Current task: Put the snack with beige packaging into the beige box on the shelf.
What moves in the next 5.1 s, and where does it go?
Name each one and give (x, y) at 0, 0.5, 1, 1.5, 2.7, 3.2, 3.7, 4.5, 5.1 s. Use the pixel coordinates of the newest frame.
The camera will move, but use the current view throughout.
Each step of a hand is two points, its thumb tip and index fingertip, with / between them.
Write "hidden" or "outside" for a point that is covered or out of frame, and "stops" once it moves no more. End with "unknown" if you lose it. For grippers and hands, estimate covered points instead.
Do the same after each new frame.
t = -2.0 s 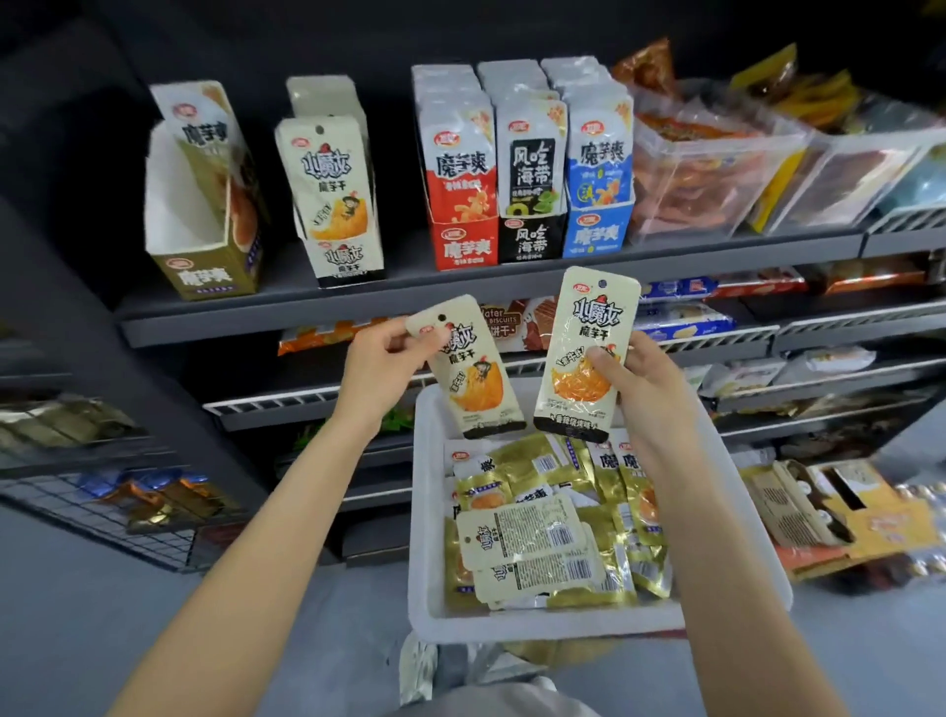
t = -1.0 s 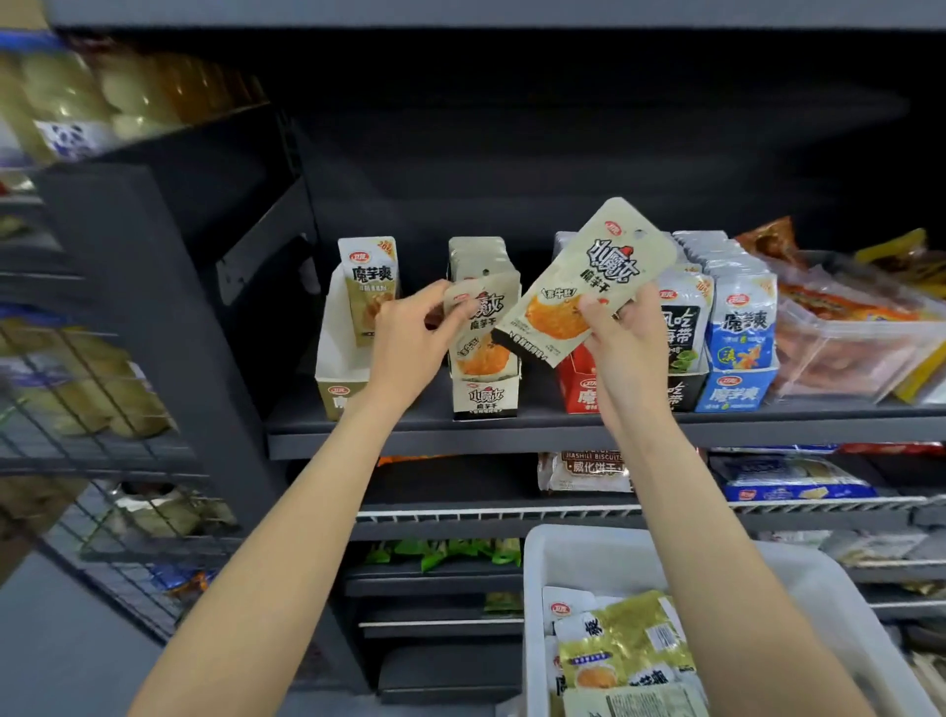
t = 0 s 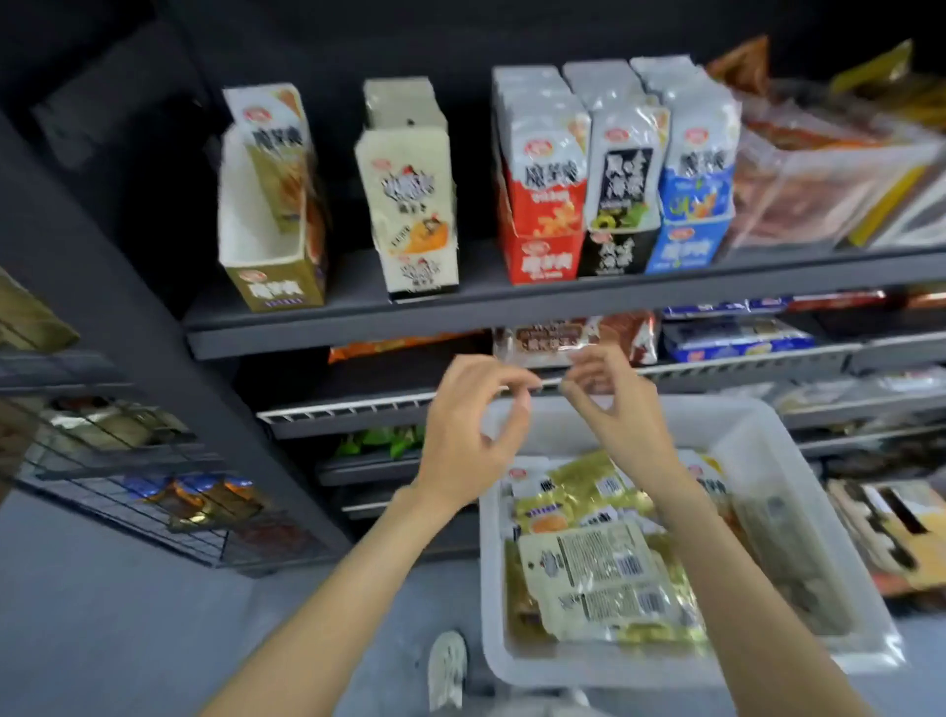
beige snack packet: (585, 559) (600, 550) (588, 514) (590, 492) (396, 218) (401, 172) (393, 172) hidden hidden
beige snack packet: (609, 606) (609, 606) (599, 571) (637, 523) (528, 243) (508, 149) (444, 148) (410, 198) (410, 198)
left hand: (527, 387)/(535, 381) (577, 604)/(587, 504) (564, 536)/(578, 479) (567, 479)/(575, 463) (373, 164)/(365, 169) (388, 152)/(368, 134) (377, 214)/(376, 173) (424, 279)/(422, 260) (624, 552)/(635, 500)
right hand: (560, 383)/(569, 363) (630, 591)/(621, 545) (632, 620)/(599, 551) (663, 524)/(668, 532) (538, 252)/(547, 220) (519, 169)/(526, 143) (457, 159)/(464, 140) (501, 279)/(520, 244) (789, 593)/(805, 556)

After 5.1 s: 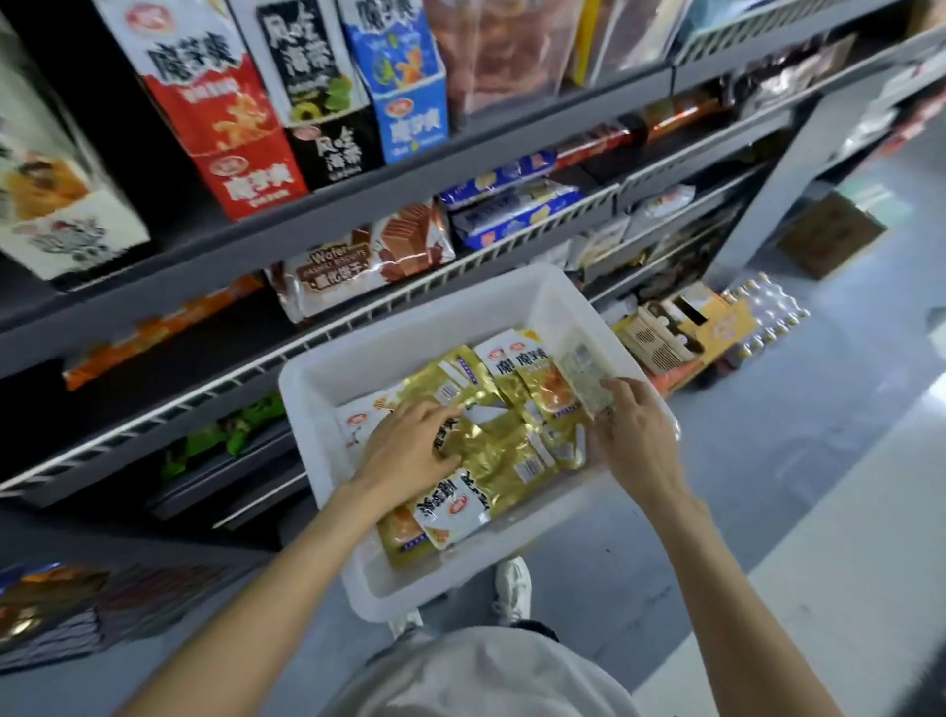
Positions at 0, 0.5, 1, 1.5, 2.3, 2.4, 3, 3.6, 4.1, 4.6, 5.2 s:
beige snack packet: (587, 377) (546, 385) (473, 367) (348, 337) outside outside outside outside stops
left hand: (468, 451)/(467, 399) (472, 483)/(467, 404) (419, 363)/(431, 367) (329, 359)/(318, 325) outside outside outside outside outside outside outside
right hand: (602, 421)/(607, 386) (567, 410)/(566, 384) (503, 388)/(474, 372) (414, 362)/(431, 284) outside outside outside outside outside outside outside

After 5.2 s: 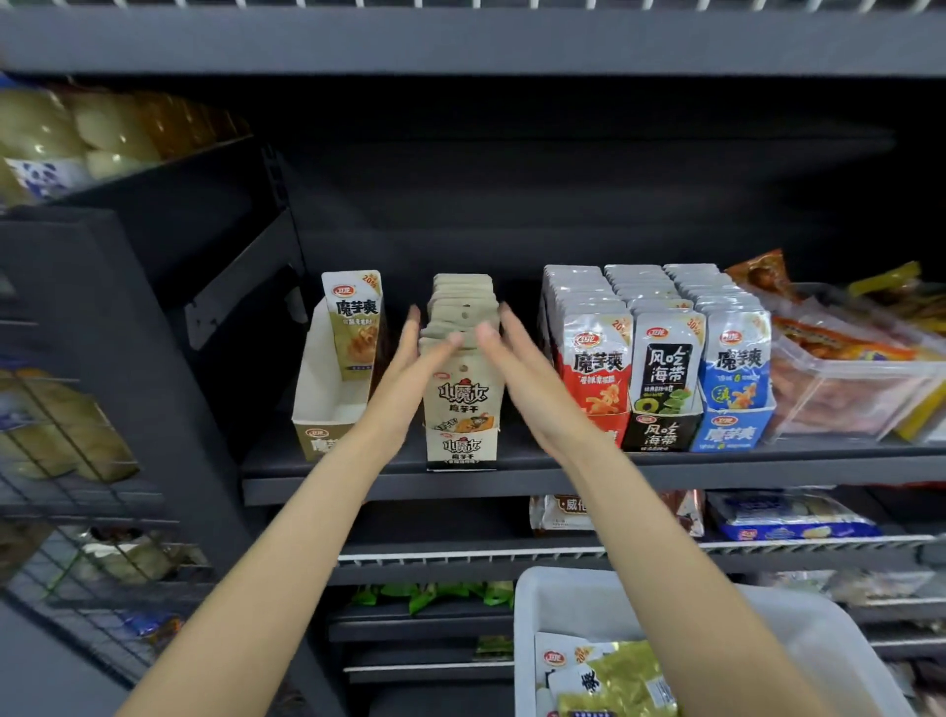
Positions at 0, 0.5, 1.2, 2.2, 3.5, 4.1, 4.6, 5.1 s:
left hand: (471, 335)/(421, 302) (437, 307)/(461, 306) (453, 290)/(467, 301) (480, 387)/(431, 312) (458, 324)/(451, 287) (448, 309)/(437, 278) (423, 307)/(425, 298) (451, 300)/(443, 295)
right hand: (469, 333)/(481, 296) (419, 391)/(464, 305) (463, 306)/(473, 283) (512, 345)/(528, 303) (480, 325)/(476, 288) (459, 295)/(474, 265) (480, 351)/(531, 305) (455, 346)/(491, 289)

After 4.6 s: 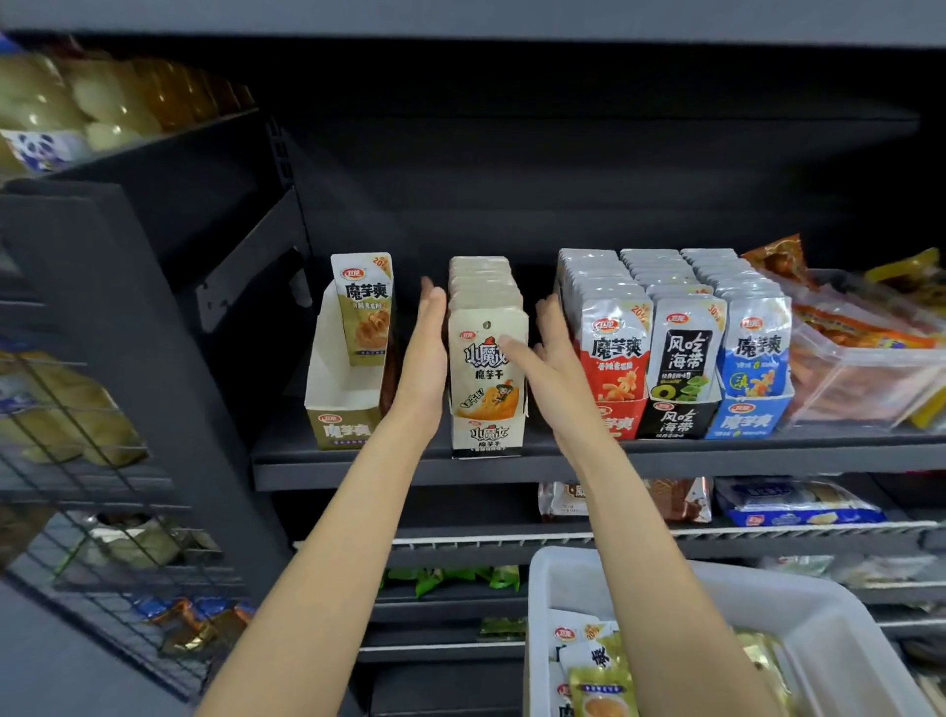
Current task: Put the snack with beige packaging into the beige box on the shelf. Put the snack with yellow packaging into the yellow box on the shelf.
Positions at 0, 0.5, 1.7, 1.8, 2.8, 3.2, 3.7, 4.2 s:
beige snack packet: (488, 364) (488, 364) (492, 353) (491, 353) (533, 352) stops
beige display box: (488, 435) (488, 435) (489, 431) (488, 431) (525, 424) (533, 421) (546, 414) (546, 414)
left hand: (439, 291)/(439, 281) (470, 283)/(458, 278) (507, 396)/(437, 305) (503, 395)/(435, 317) (545, 399)/(497, 320) (546, 395)/(489, 318) (599, 548)/(598, 522) (647, 713)/(610, 609)
right hand: (498, 335)/(549, 289) (473, 330)/(508, 273) (493, 397)/(517, 325) (500, 392)/(527, 326) (559, 394)/(558, 357) (568, 406)/(577, 355) (698, 597)/(685, 561) (727, 691)/(747, 640)

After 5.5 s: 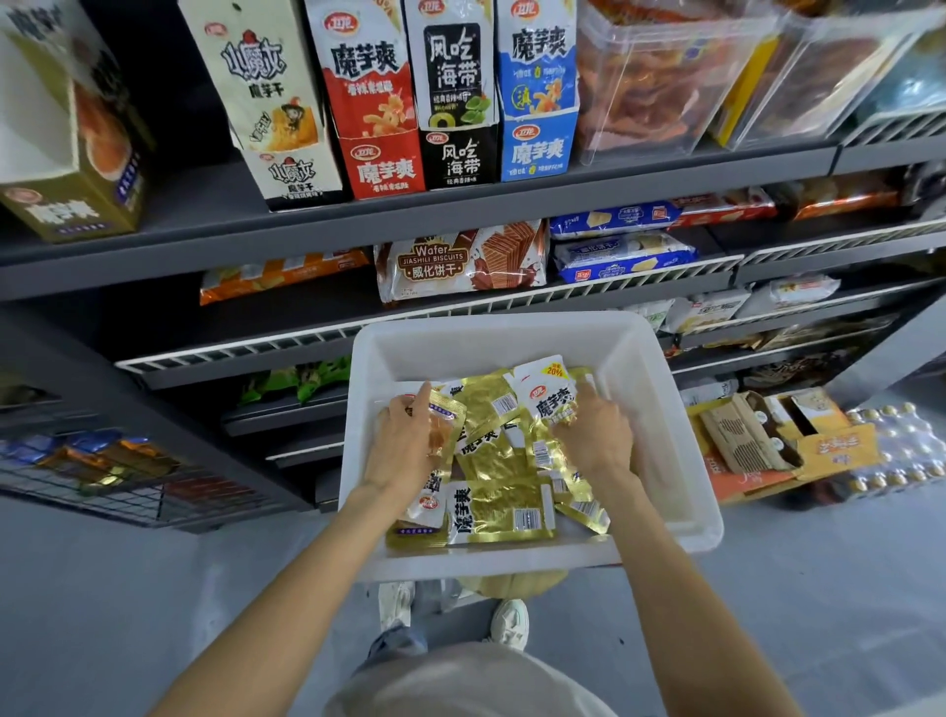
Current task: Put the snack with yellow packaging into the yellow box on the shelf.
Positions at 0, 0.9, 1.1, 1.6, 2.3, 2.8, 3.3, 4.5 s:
yellow snack packet: (432, 458) outside outside outside outside outside outside (19, 124)
bunch of yellow snack packets: (551, 411) (256, 252) (202, 224) (120, 49) (91, 43) (111, 31) (120, 45) outside
yellow display box: (71, 192) (71, 192) (71, 192) (71, 192) (71, 192) (65, 205) (51, 163) (157, 208)
left hand: (441, 451)/(423, 374) (32, 212)/outside outside outside outside outside (33, 52)/(31, 33) (13, 61)/(9, 42)
right hand: (555, 420)/(579, 392) (237, 258)/(252, 224) (170, 221)/(193, 179) (94, 55)/outside (81, 32)/(88, 0) (99, 9)/outside (100, 19)/outside outside

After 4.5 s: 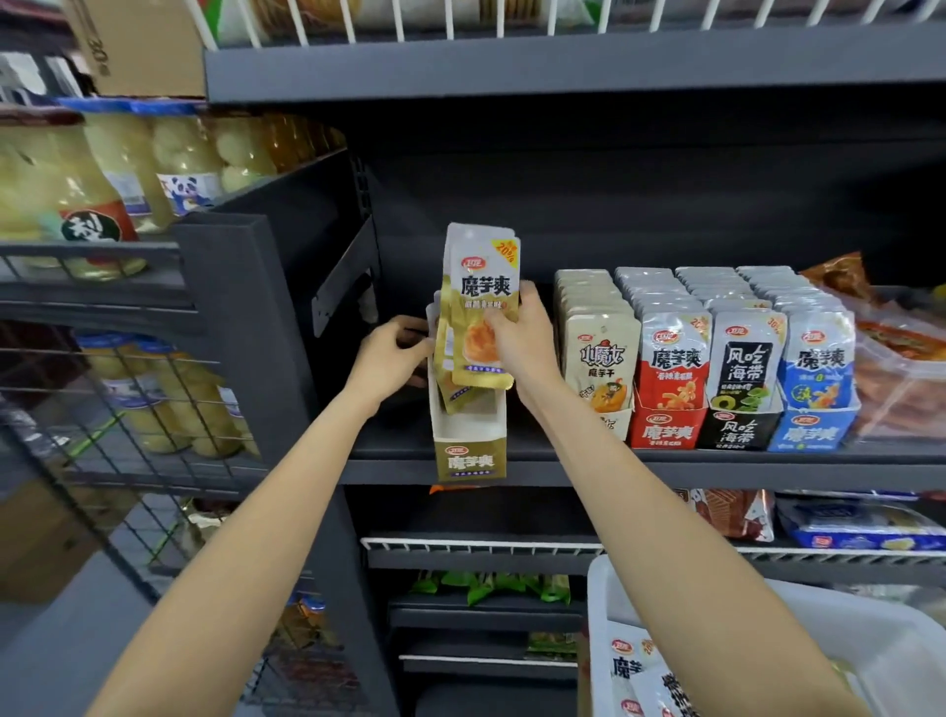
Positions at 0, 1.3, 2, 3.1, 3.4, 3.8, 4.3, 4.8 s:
bunch of yellow snack packets: (480, 306) (474, 346) (489, 353) stops
yellow snack packet: hidden hidden hidden (719, 672) (701, 652) (696, 642) (635, 563) (462, 312)
yellow snack packet: hidden hidden hidden (780, 713) (795, 701) (845, 689) (716, 595) (578, 395)
left hand: (435, 337)/(430, 323) (450, 334)/(440, 309) (669, 556)/(671, 553) (689, 675)/(678, 650) (677, 678)/(669, 623) (652, 596)/(652, 590) (614, 552)/(605, 509) (439, 290)/(426, 272)
right hand: (483, 308)/(487, 291) (498, 308)/(502, 275) (702, 603)/(691, 590) outside/(811, 705) outside (878, 676)/(866, 669) (722, 548)/(710, 520) (598, 360)/(597, 345)

